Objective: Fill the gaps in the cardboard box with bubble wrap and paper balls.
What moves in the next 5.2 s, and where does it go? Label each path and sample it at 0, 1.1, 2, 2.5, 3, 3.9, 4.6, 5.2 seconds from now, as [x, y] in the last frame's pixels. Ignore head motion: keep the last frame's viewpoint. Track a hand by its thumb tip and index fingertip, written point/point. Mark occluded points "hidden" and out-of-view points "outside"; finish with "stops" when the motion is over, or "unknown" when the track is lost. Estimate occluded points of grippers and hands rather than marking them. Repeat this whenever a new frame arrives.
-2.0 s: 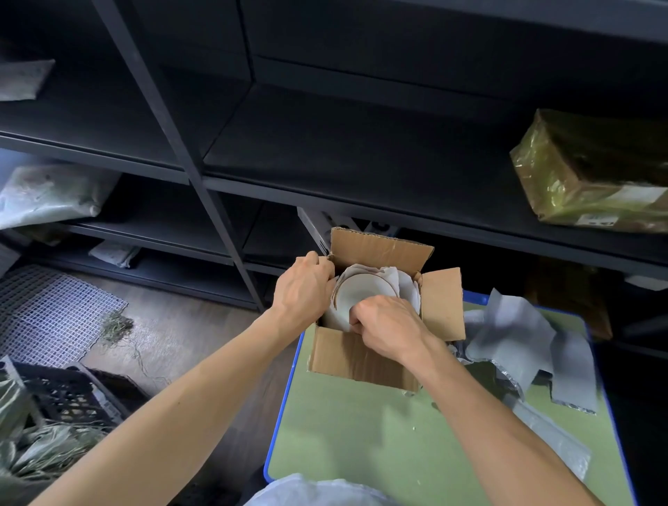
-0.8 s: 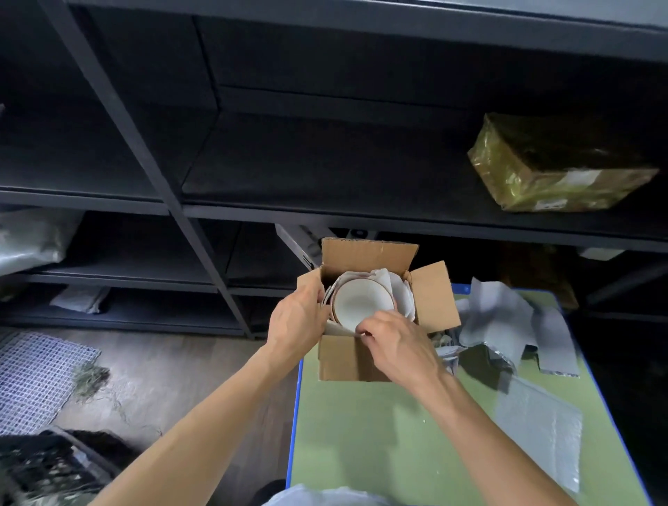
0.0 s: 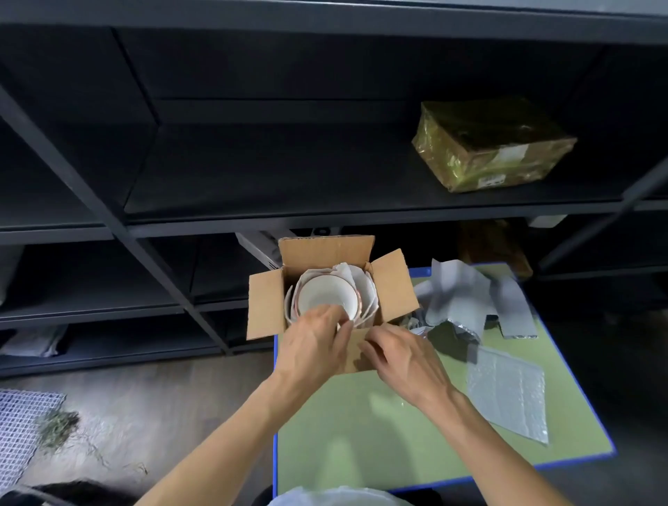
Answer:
silver foil bubble wrap sheet: [460, 295] [479, 285] [494, 283] [502, 310] [493, 308] [501, 316] [478, 316] [493, 321]
left hand: [345, 319]/[338, 330] [445, 344]/[447, 338] [476, 288]/[473, 283] [481, 306]/[485, 311] [480, 307]/[459, 281] [485, 302]/[479, 308] [441, 315]/[467, 316] [462, 303]/[474, 289]
right hand: [363, 341]/[368, 344] [472, 333]/[454, 306] [513, 344]/[513, 339] [502, 311]/[503, 288] [490, 308]/[492, 279] [487, 312]/[486, 307] [472, 306]/[458, 305] [481, 319]/[461, 296]

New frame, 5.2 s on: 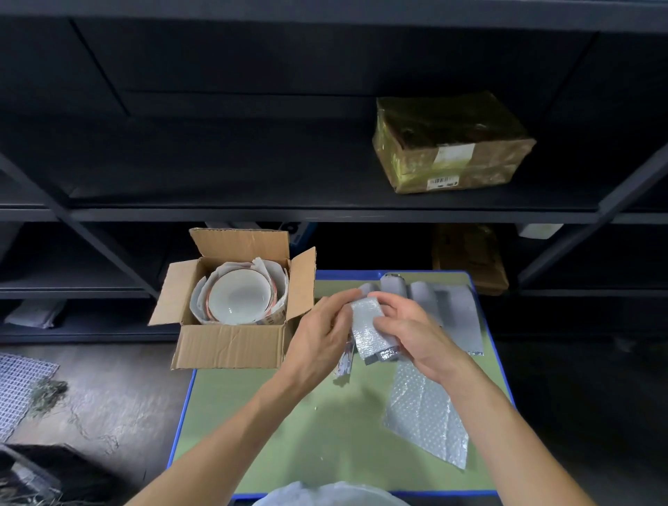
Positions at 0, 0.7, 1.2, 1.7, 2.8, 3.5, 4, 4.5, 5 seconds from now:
silver foil bubble wrap sheet: [371, 329] [322, 307] [271, 315] [238, 278] [197, 266] [204, 269] stops
left hand: [347, 307]/[365, 293] [318, 312]/[301, 299] [258, 316]/[255, 305] [167, 284]/[183, 280] [201, 296]/[206, 282] [204, 304]/[195, 297] [201, 298]/[193, 299] [202, 296]/[194, 300] [203, 303]/[198, 298]
right hand: [371, 326]/[363, 300] [325, 307]/[321, 290] [272, 313]/[263, 300] [244, 275]/[235, 260] [215, 256]/[196, 264] [213, 268]/[194, 256] [198, 270]/[194, 253] [202, 271]/[194, 261] [208, 279]/[201, 273]

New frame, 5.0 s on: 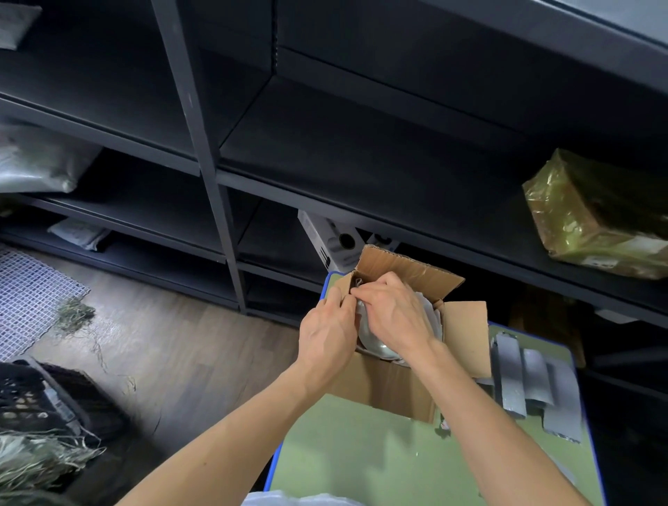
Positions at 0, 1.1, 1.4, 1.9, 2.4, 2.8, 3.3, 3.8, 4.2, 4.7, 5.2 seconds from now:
curled foil bubble wrap sheet: [520, 373] [520, 373] [520, 373] [520, 373] [520, 373] [520, 373] [528, 375] [547, 400] [543, 403] [542, 413] [530, 421]
left hand: [346, 320]/[346, 315] [342, 324]/[341, 329] [342, 323]/[340, 330] [388, 355]/[382, 369] [502, 427]/[492, 432] [510, 442]/[505, 428] [501, 428]/[496, 414] [574, 408]/[568, 383] [548, 412]/[540, 416] [538, 409]/[534, 422] [523, 417]/[527, 416]
right hand: [364, 300]/[354, 289] [398, 304]/[378, 295] [392, 316]/[374, 309] [438, 376]/[423, 360] [515, 435]/[510, 424] [533, 431]/[547, 418] [551, 421]/[557, 412] [578, 457]/[581, 436] [561, 432]/[590, 391] [591, 445]/[620, 395] [579, 427]/[613, 461]

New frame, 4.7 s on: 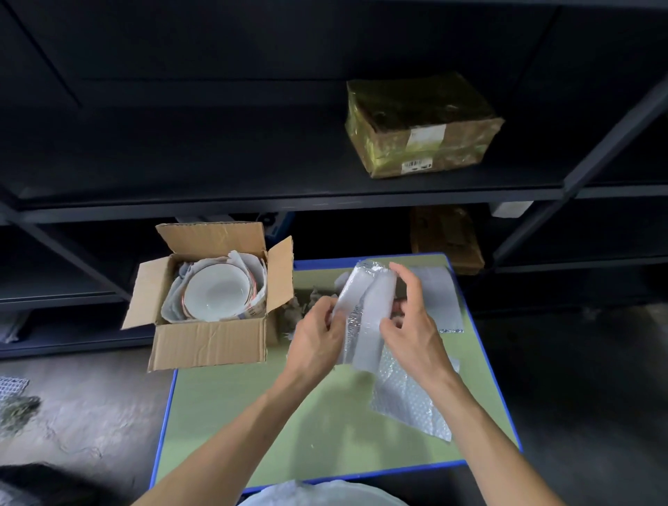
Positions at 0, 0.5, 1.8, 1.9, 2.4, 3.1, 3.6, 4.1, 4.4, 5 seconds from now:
curled foil bubble wrap sheet: [364, 313] [356, 323] [337, 362] [335, 362] [279, 344] [193, 319] [187, 302] [185, 286] [193, 280] [210, 289]
left hand: [339, 309]/[341, 322] [332, 321]/[331, 318] [322, 344]/[319, 336] [313, 347]/[314, 340] [260, 351]/[249, 343] [168, 318]/[172, 321] [160, 296]/[183, 281] [154, 279]/[167, 276] [162, 281]/[174, 276] [157, 310]/[172, 298]
right hand: [388, 321]/[388, 267] [369, 309]/[399, 326] [349, 335]/[353, 330] [352, 341]/[349, 331] [294, 336]/[285, 326] [181, 310]/[185, 302] [145, 315]/[163, 278] [171, 288]/[157, 268] [166, 274]/[172, 273] [190, 288]/[207, 289]

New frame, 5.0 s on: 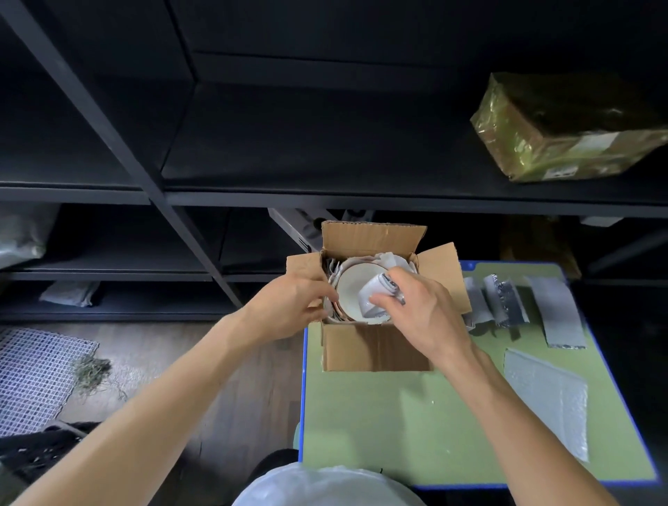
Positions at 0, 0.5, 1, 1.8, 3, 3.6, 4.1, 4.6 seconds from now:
curled foil bubble wrap sheet: [377, 292] [383, 297] [344, 304] [330, 308] [331, 313] stops
left hand: [328, 310]/[339, 299] [343, 301]/[341, 305] [330, 288]/[328, 295] [326, 291]/[335, 298] [335, 297]/[340, 300] [336, 297]/[338, 300] [322, 300]/[327, 299] [339, 284]/[339, 279]
right hand: [377, 294]/[397, 297] [390, 299]/[398, 299] [349, 304]/[347, 298] [329, 309]/[339, 306] [333, 317]/[332, 317] [326, 332]/[332, 333] [350, 322]/[348, 313] [348, 334]/[338, 330]

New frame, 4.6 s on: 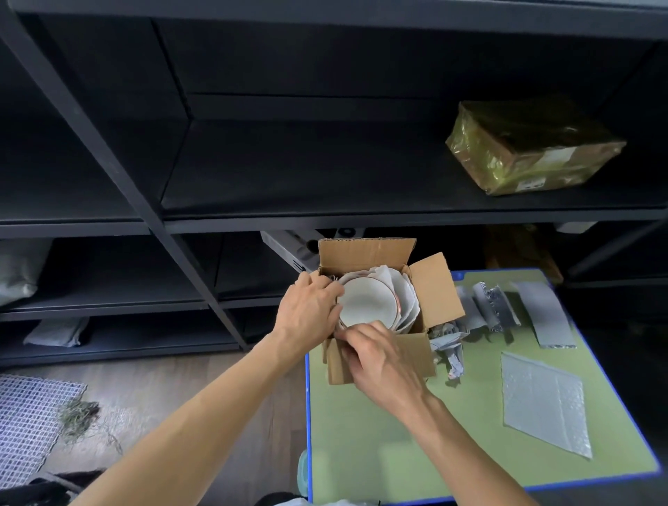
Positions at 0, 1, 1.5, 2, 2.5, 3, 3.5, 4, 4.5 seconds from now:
left hand: [338, 298]/[338, 293] [328, 280]/[322, 287] [327, 283]/[319, 292] [328, 289]/[317, 300] [326, 312]/[322, 321] [374, 335]/[371, 335] [480, 377]/[482, 370] [512, 364]/[499, 350] [500, 358]/[490, 343]
right hand: [350, 344]/[340, 342] [333, 275]/[334, 282] [332, 272]/[337, 278] [334, 269]/[339, 276] [358, 280]/[347, 280] [403, 335]/[396, 332] [500, 375]/[487, 359] [547, 348]/[536, 323] [538, 320]/[528, 313]

